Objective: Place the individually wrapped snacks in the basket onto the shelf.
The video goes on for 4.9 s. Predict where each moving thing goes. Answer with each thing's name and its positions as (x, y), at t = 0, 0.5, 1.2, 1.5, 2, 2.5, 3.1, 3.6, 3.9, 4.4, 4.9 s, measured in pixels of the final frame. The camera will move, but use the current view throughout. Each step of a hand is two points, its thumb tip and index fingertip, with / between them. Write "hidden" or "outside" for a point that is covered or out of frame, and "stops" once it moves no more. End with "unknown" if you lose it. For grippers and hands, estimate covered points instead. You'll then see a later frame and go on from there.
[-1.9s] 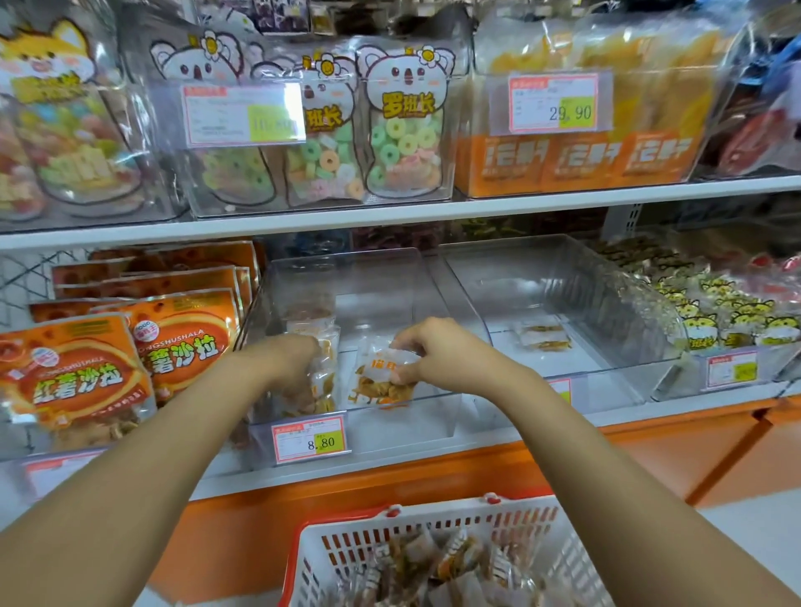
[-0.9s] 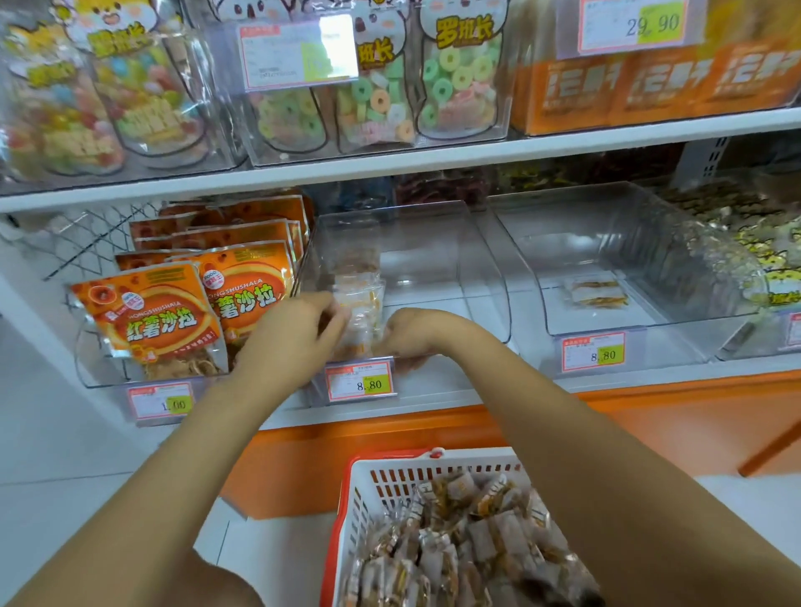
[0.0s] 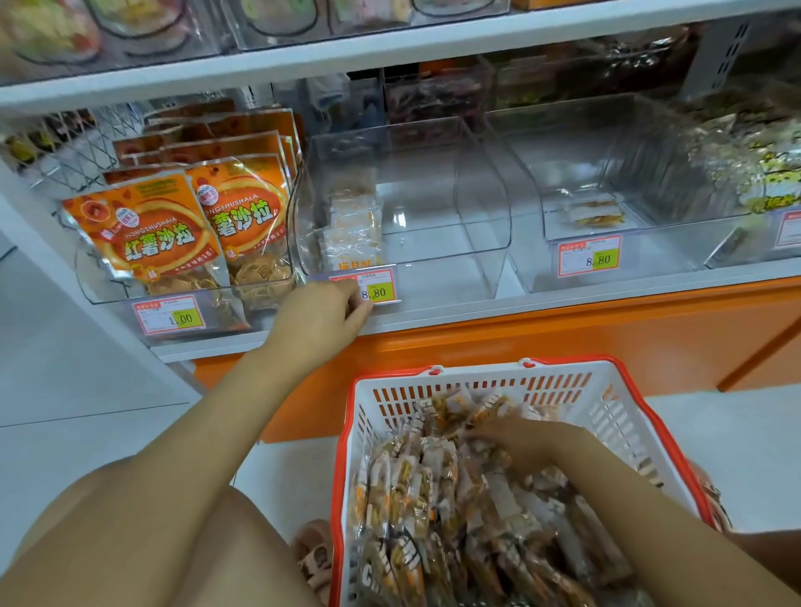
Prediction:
clear snack packet with orange print: hidden (477, 371) (395, 208) (403, 203) (391, 240) (354, 265) (361, 270) (364, 265) hidden hidden hidden
left hand: (370, 296)/(355, 311) (467, 372)/(448, 332) (393, 204)/(372, 210) (379, 214)/(371, 204) (358, 268)/(353, 236) (353, 251)/(336, 240) (369, 232)/(359, 234) (369, 239)/(352, 255) (371, 251)/(373, 248) (397, 268)/(378, 258) (395, 254)/(390, 247)
right hand: (509, 472)/(463, 429) (489, 344)/(480, 364) (405, 214)/(401, 176) (393, 224)/(416, 206) (396, 247)/(411, 237) (375, 277)/(379, 275) (393, 283)/(382, 290) (389, 254)/(396, 262) (433, 269)/(449, 294) (499, 401)/(473, 390) (489, 354)/(482, 362)

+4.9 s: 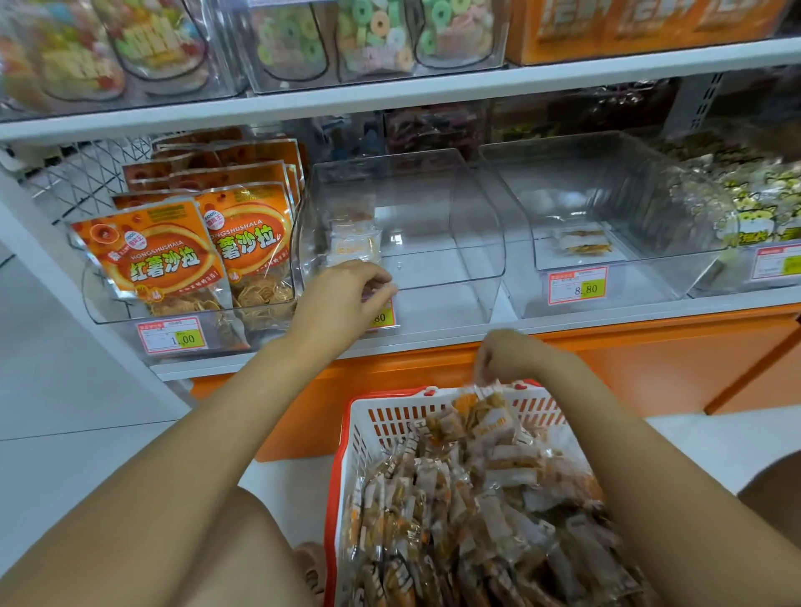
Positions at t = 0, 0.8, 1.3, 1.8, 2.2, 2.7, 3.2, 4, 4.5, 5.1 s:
clear snack packet with orange print: (482, 411) (454, 235) (407, 204) (398, 207) (394, 211) (394, 215) (394, 215) (394, 215) (394, 215) hidden
clear snack packet with orange print: hidden hidden hidden hidden hidden hidden hidden (494, 421) (471, 329) (407, 205)
left hand: (393, 281)/(389, 273) (416, 244)/(430, 250) (352, 212)/(345, 207) (305, 224)/(307, 231) (306, 226)/(307, 231) (374, 238)/(353, 267) (382, 304)/(369, 314) (441, 348)/(426, 342) (461, 303)/(443, 305) (359, 233)/(356, 229)
right hand: (482, 377)/(476, 384) (458, 290)/(471, 286) (412, 211)/(433, 221) (411, 208)/(408, 206) (406, 209)/(407, 213) (392, 198)/(413, 212) (478, 439)/(479, 419) (510, 429)/(484, 411) (478, 306)/(463, 320) (401, 194)/(422, 204)

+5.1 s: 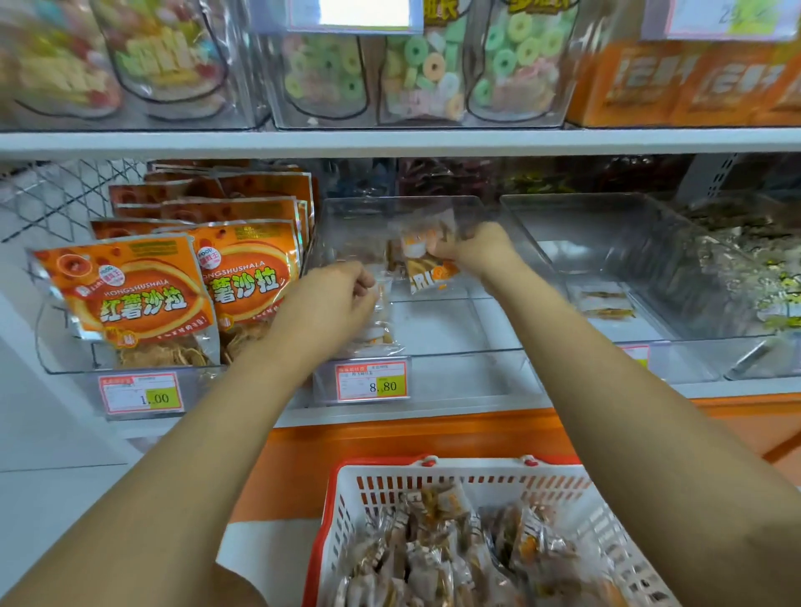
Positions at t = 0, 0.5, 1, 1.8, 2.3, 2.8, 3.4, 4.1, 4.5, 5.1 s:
clear snack packet with orange print: (427, 254) (415, 265) (406, 265) (409, 251) (408, 262) stops
clear snack packet with orange print: (444, 503) (444, 503) (444, 503) (444, 503) (444, 503) (444, 503) (451, 501) (493, 475) (439, 324) (410, 267)
left hand: (377, 286)/(372, 280) (385, 319)/(371, 324) (387, 318)/(374, 321) (382, 317)/(369, 316) (404, 300)/(383, 330) (411, 401)/(383, 422) (427, 388)/(399, 420) (483, 478)/(445, 477) (443, 335)/(444, 316) (378, 328)/(360, 329)
right hand: (423, 244)/(444, 255) (425, 263)/(434, 265) (409, 255)/(416, 255) (368, 264)/(363, 268) (423, 249)/(424, 283) (480, 498)/(485, 494) (467, 497)/(467, 486) (506, 409)/(505, 421) (445, 327)/(449, 332) (410, 273)/(427, 273)

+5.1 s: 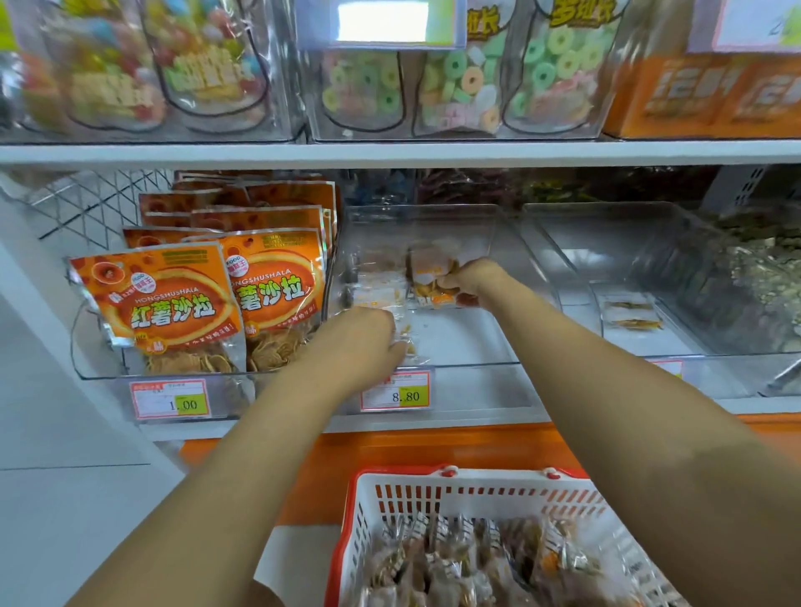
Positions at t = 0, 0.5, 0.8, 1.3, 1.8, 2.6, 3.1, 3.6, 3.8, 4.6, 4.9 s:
clear snack packet with orange print: (434, 275) (430, 275) (433, 277) (471, 333) (471, 333) (471, 333) (471, 333) (471, 333) (468, 333) (462, 331) (448, 315)
clear snack packet with orange print: hidden hidden hidden hidden hidden hidden (597, 476) (539, 364) (504, 322) (515, 260) (526, 255)
left hand: (403, 337)/(384, 338) (409, 337)/(387, 337) (411, 331)/(396, 294) (405, 328)/(394, 292) (501, 414)/(464, 428) (477, 385)/(459, 390) (520, 399)/(508, 480) (527, 352)/(532, 347) (468, 310)/(476, 311) (462, 347)/(451, 327) (457, 319)/(454, 310)
right hand: (432, 281)/(448, 281) (426, 285)/(446, 283) (445, 283)/(445, 279) (462, 258)/(466, 265) (543, 473)/(572, 487) (579, 603)/(581, 562) (601, 475)/(589, 446) (560, 417)/(563, 384) (515, 361)/(520, 293) (508, 263)/(547, 264) (518, 258)/(560, 256)

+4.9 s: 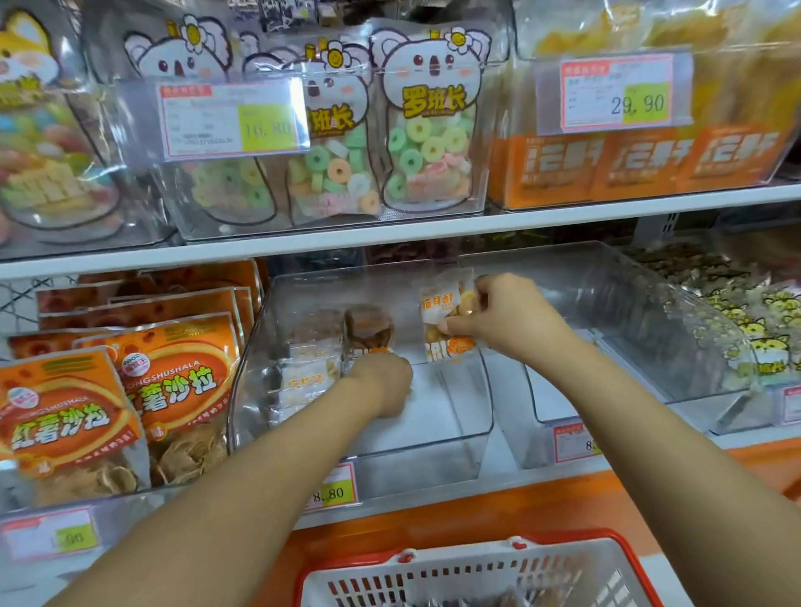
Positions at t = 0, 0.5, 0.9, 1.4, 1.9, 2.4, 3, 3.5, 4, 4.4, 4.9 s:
clear snack packet with orange print: (388, 380) (365, 354) (363, 334) hidden hidden hidden hidden hidden hidden hidden hidden
clear snack packet with orange print: (448, 319) (401, 354) (384, 355) (374, 367) (367, 359) stops
clear snack packet with orange print: hidden hidden hidden hidden hidden hidden hidden outside outside (398, 422) (380, 360)
left hand: (397, 384)/(396, 372) (365, 319)/(366, 328) (364, 301)/(368, 303) (357, 359)/(362, 367) (398, 396)/(356, 429) (418, 495)/(411, 488) (414, 478)/(405, 480) (411, 483)/(407, 488) (503, 584)/(490, 564) (391, 409)/(407, 415) (327, 386)/(325, 378)
right hand: (439, 324)/(479, 319) (410, 360)/(422, 354) (390, 358)/(401, 352) (390, 364)/(387, 344) (404, 354)/(444, 380) outside/(574, 606) outside outside (505, 552)/(551, 535) (424, 361)/(438, 344) (394, 361)/(419, 350)

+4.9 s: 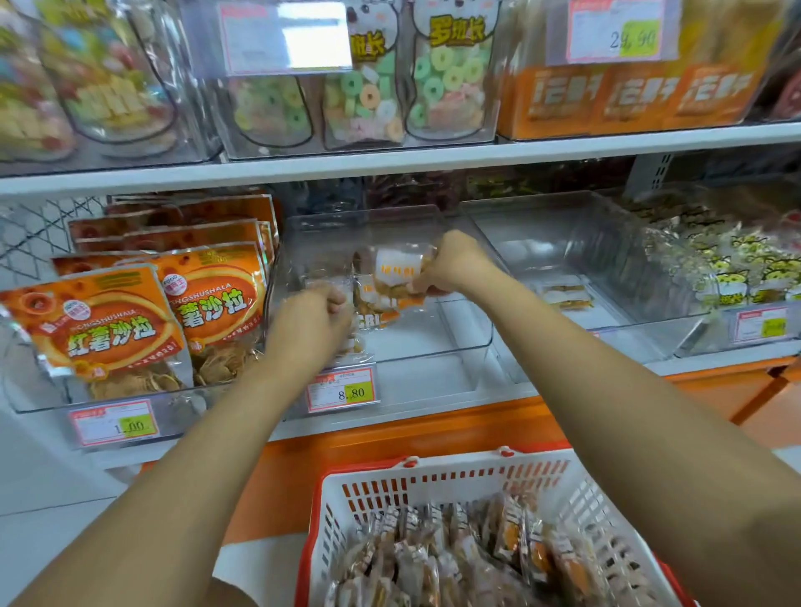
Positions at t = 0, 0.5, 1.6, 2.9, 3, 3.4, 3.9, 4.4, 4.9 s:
clear snack packet with orange print: (399, 277) (372, 302) (401, 326) (401, 326) (401, 326) (401, 326) (401, 326) hidden hidden
clear snack packet with orange print: hidden hidden (583, 580) (562, 552) (538, 536) (526, 479) (472, 327) (397, 301) (375, 313)
left hand: (346, 309)/(344, 303) (351, 305)/(341, 298) (448, 396)/(434, 402) (490, 472)/(474, 441) (520, 494)/(497, 458) (500, 449)/(492, 452) (445, 323)/(446, 329) (357, 327)/(344, 324) (357, 331)/(342, 312)
right hand: (406, 289)/(429, 278) (383, 309)/(396, 303) (523, 462)/(551, 473) (549, 536)/(552, 520) (526, 522)/(536, 501) (508, 439)/(509, 426) (468, 338)/(469, 334) (402, 309)/(429, 297) (377, 324)/(402, 305)

